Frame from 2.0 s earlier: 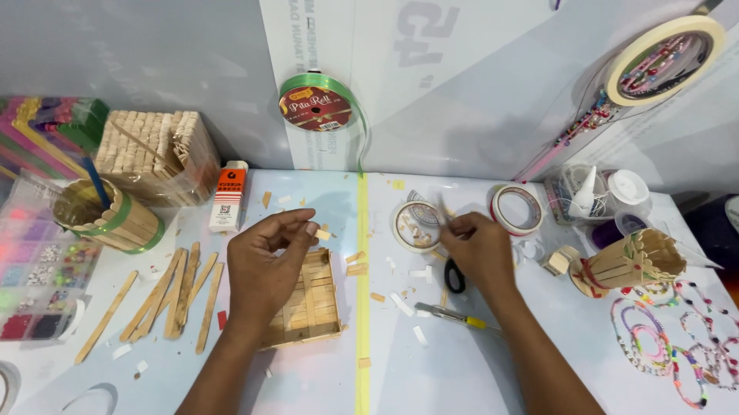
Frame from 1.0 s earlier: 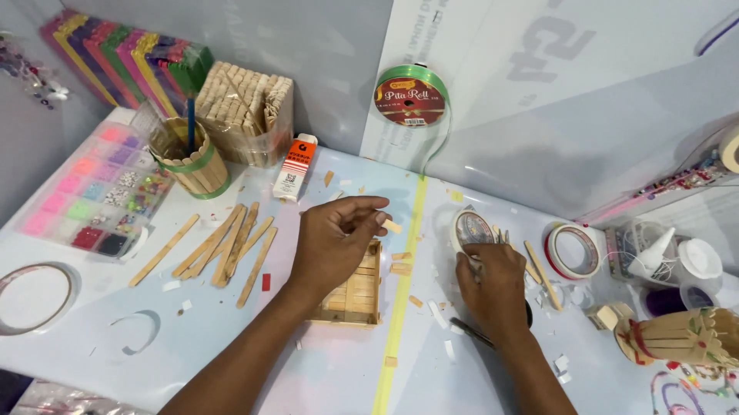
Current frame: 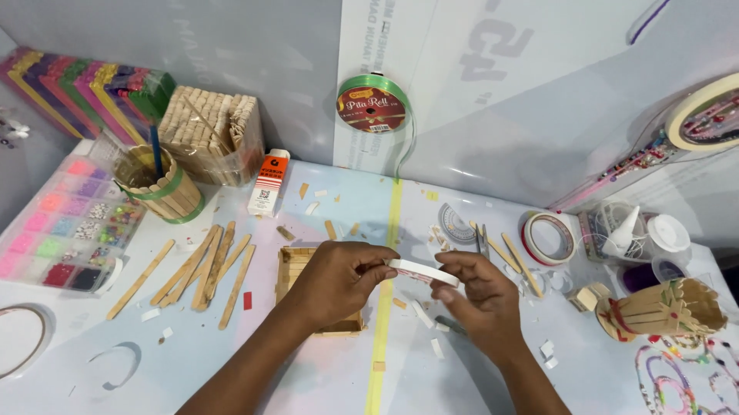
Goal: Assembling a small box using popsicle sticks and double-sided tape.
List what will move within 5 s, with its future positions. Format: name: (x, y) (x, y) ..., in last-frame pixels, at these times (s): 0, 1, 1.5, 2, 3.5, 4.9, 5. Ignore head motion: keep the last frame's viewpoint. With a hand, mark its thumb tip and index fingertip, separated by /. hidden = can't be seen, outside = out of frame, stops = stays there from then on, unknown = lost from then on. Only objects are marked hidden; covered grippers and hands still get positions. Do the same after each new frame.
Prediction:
white double-sided tape roll: (424, 273) (425, 280) (427, 285) (436, 284) stops
small cut popsicle stick piece: hidden (397, 293) (401, 298) (394, 274) (410, 275) stops
left hand: (393, 270)/(401, 264) (405, 272)/(405, 277) (408, 277)/(407, 287) (389, 260)/(391, 241) (410, 282)/(414, 266) stops
right hand: (437, 289)/(438, 259) (421, 281)/(420, 262) (417, 285)/(421, 271) (426, 280)/(424, 268) (423, 288)/(428, 272) stops

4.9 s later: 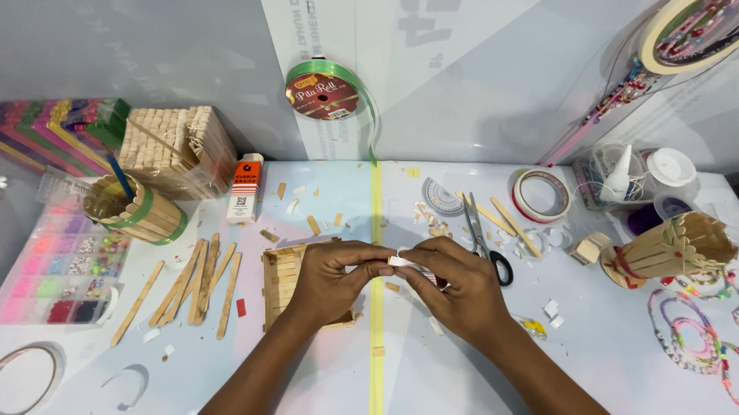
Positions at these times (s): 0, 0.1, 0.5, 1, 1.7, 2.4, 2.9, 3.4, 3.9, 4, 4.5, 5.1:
small cut popsicle stick piece: (389, 262) (389, 262) (390, 262) (391, 263) (392, 263) (391, 263) (390, 264) (391, 263) (393, 265) (393, 265) (397, 269) (404, 260)
left hand: (390, 267)/(393, 254) (390, 267)/(393, 253) (389, 266)/(394, 253) (389, 267)/(393, 256) (388, 266)/(390, 245) (382, 263)/(386, 238) (380, 264)/(385, 237) (382, 265)/(385, 238) (386, 268)/(390, 241) (386, 268)/(389, 241) (390, 268)/(395, 244) (397, 264)/(400, 255)
right hand: (400, 272)/(399, 253) (400, 272)/(399, 253) (401, 265)/(395, 254) (402, 267)/(395, 255) (401, 264)/(397, 257) (398, 268)/(396, 260) (399, 267)/(395, 260) (399, 267)/(395, 260) (396, 268)/(392, 261) (398, 270)/(392, 263) (407, 269)/(399, 266) (419, 266)/(406, 236)

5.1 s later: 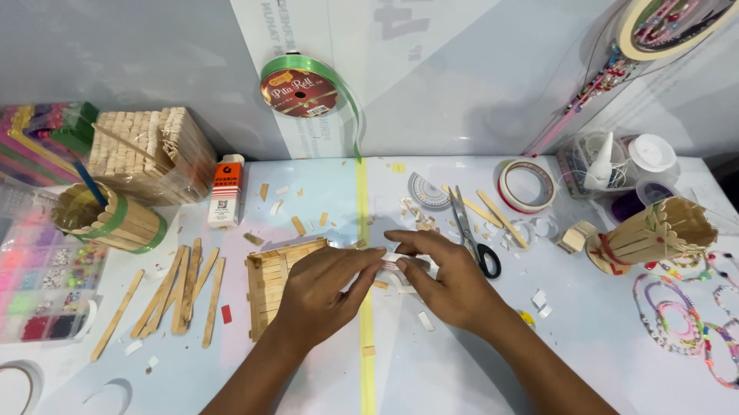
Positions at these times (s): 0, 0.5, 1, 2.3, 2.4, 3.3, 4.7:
black-handled scissors: (470, 236) (470, 236) (470, 236) (470, 236) (470, 236) (462, 267) (397, 279)
white double-sided tape roll: (405, 267) (409, 204) (414, 223) (395, 231) (393, 228) (365, 218) (386, 232)
small cut popsicle stick piece: (386, 259) (392, 251) (388, 263) (384, 256) (379, 252) (356, 238) (374, 254)
left hand: (378, 263)/(381, 254) (351, 247)/(363, 265) (385, 270)/(391, 274) (384, 264)/(384, 269) (377, 258)/(378, 264) (357, 245)/(362, 247) (375, 261)/(377, 262)
right hand: (402, 264)/(388, 234) (411, 246)/(408, 235) (401, 250)/(403, 253) (415, 225)/(401, 240) (429, 217)/(420, 235) (475, 296)/(466, 269) (420, 309)/(403, 288)

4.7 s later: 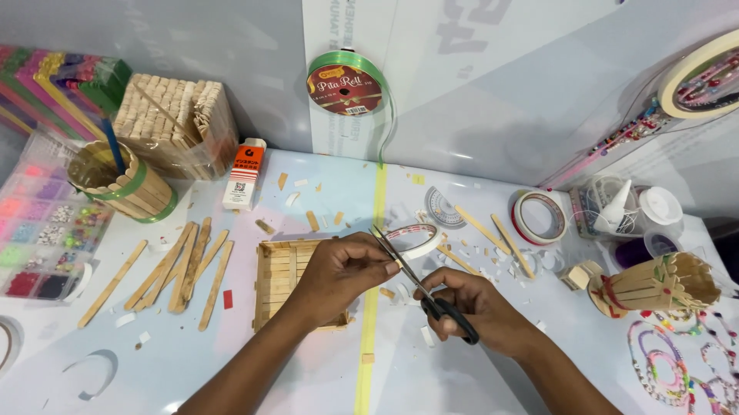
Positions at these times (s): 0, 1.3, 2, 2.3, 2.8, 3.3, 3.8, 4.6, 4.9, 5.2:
black-handled scissors: (425, 290) (423, 289) (432, 285) (473, 270) (446, 272) (447, 285) (447, 285) (444, 280) (447, 282) (460, 276)
white double-sided tape roll: (411, 241) (409, 241) (410, 238) (407, 236) (384, 209) (393, 226) (382, 195) stops
small cut popsicle stick piece: (396, 262) (395, 262) (392, 260) (392, 256) (369, 231) (378, 245) (341, 205) (345, 214) stops
left hand: (396, 269)/(397, 270) (396, 269)/(396, 269) (393, 269)/(395, 266) (390, 266)/(392, 264) (367, 241)/(370, 236) (378, 254)/(382, 249) (338, 213)/(346, 210) (346, 222)/(350, 219) stops
right hand: (439, 325)/(417, 300) (435, 323)/(418, 300) (442, 316)/(422, 295) (503, 309)/(457, 286) (461, 306)/(453, 283) (422, 240)/(416, 197) (398, 217)/(389, 208) (448, 295)/(454, 273) (464, 310)/(458, 288) (470, 307)/(466, 283)

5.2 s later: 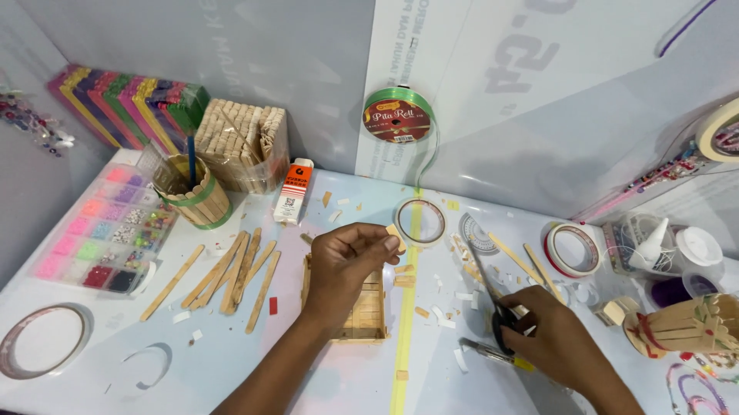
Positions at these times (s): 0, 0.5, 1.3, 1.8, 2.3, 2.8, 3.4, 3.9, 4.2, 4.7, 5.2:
black-handled scissors: (494, 300) (468, 316) (448, 307) (448, 303) (447, 302) (444, 301) (464, 311) (478, 306) (462, 316) (444, 313) (444, 310)
small cut popsicle stick piece: (395, 236) (422, 261) (425, 266) (426, 266) (425, 266) (425, 270) (425, 269) (426, 271) (426, 278) (425, 272) (425, 272)
left hand: (394, 240)/(394, 238) (418, 263)/(420, 267) (425, 268)/(424, 270) (425, 267)/(424, 268) (424, 268)/(422, 270) (426, 271)/(422, 273) (424, 272)/(422, 274) (426, 273)/(421, 273) (426, 280)/(419, 278) (425, 275)/(418, 274) (425, 272)/(421, 274)
right hand: (503, 332)/(499, 308) (463, 364)/(460, 316) (450, 348)/(440, 310) (449, 347)/(440, 306) (444, 342)/(441, 304) (443, 342)/(442, 305) (462, 347)/(454, 316) (485, 338)/(477, 303) (460, 357)/(456, 317) (442, 352)/(437, 312) (443, 351)/(439, 316)

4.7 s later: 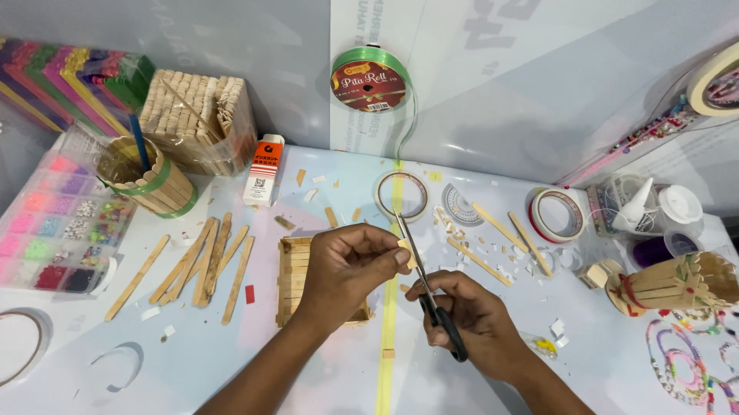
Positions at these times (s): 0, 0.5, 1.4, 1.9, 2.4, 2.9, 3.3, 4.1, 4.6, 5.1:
black-handled scissors: (428, 293) (428, 290) (426, 288) (439, 283) (469, 288) (434, 254) stops
small cut popsicle stick piece: (406, 252) (406, 252) (405, 250) (408, 252) (405, 243) (404, 244) (414, 263) (432, 270) (436, 272) (439, 273)
left hand: (407, 255)/(400, 255) (407, 252)/(403, 254) (406, 253)/(402, 253) (407, 255)/(399, 255) (401, 248)/(399, 244) (401, 246)/(397, 248) (418, 275)/(414, 272) (427, 280)/(415, 294) (426, 281)/(411, 296) (436, 281)/(431, 296)
right hand: (428, 333)/(422, 292) (429, 333)/(424, 296) (427, 326)/(424, 290) (434, 319)/(434, 285) (488, 315)/(484, 300) (473, 294)/(473, 293) (419, 265)/(412, 258) (444, 264)/(440, 269) (449, 264)/(448, 267) (449, 266)/(445, 277)

